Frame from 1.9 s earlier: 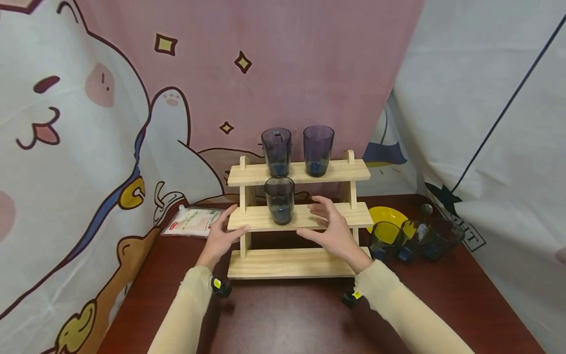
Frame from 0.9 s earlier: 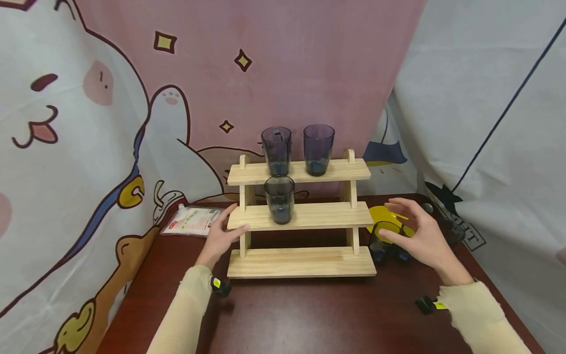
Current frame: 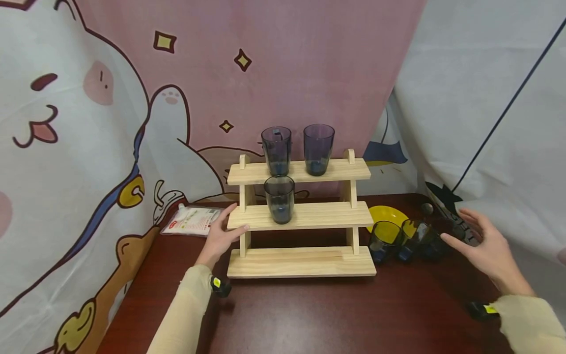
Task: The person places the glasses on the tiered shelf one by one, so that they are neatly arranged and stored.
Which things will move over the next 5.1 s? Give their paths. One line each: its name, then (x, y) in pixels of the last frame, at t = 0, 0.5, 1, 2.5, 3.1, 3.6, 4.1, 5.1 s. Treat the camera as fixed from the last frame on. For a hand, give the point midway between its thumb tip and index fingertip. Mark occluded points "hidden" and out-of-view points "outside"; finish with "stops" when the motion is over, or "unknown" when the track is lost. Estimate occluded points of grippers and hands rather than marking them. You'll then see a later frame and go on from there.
smoky gray translucent glass: (441, 238) (441, 238) (443, 239) (467, 243) (484, 237) (477, 226) (450, 214) (375, 199)
right hand: (460, 220) (460, 227) (453, 229) (477, 234) (497, 225) (488, 216) (461, 202) (381, 187)

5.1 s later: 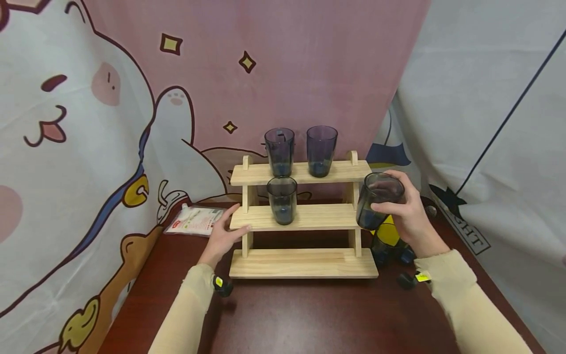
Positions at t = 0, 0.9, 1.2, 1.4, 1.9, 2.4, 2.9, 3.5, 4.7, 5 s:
smoky gray translucent glass: (378, 201) (338, 201) (334, 201) (331, 201) (325, 200) stops
right hand: (383, 189) (341, 189) (337, 189) (334, 188) (328, 188) (328, 188) (328, 186) (348, 194) (431, 223) (428, 230)

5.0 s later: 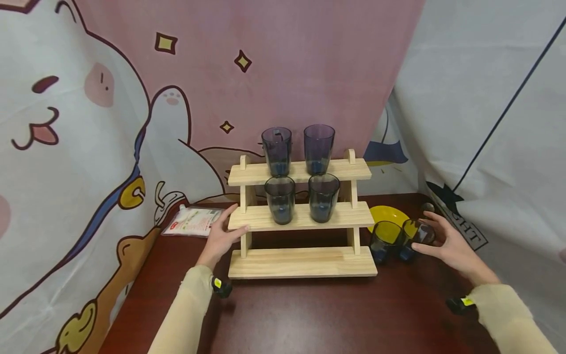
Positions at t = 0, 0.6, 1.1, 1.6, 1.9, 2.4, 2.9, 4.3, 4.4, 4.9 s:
smoky gray translucent glass: (413, 241) (415, 241) (418, 241) (422, 243) (426, 246) (435, 246) (420, 241) (323, 239) (319, 240) (302, 240)
right hand: (426, 228) (420, 230) (424, 231) (428, 233) (435, 234) (445, 230) (428, 224) (325, 226) (320, 227) (302, 230)

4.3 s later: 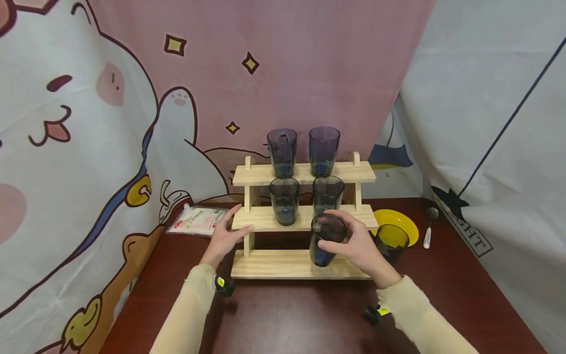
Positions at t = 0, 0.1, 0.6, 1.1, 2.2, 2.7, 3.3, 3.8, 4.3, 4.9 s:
smoky gray translucent glass: (326, 240) (323, 241) (306, 241) (296, 245) (289, 250) stops
right hand: (328, 227) (324, 228) (306, 231) (295, 236) (287, 242) (286, 243) (310, 246) (359, 241) (394, 232) (403, 235)

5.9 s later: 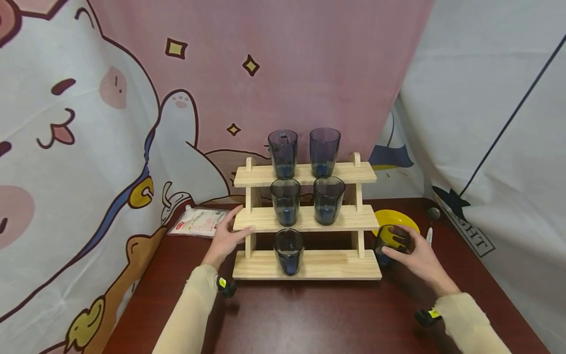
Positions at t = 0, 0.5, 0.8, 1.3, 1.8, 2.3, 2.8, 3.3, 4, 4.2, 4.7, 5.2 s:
smoky gray translucent glass: (392, 246) (394, 246) (395, 247) (401, 245) (397, 245) (375, 246) (355, 247) (340, 247) (332, 250) stops
right hand: (396, 237) (397, 236) (399, 236) (407, 233) (401, 232) (379, 233) (357, 236) (343, 238) (334, 242) stops

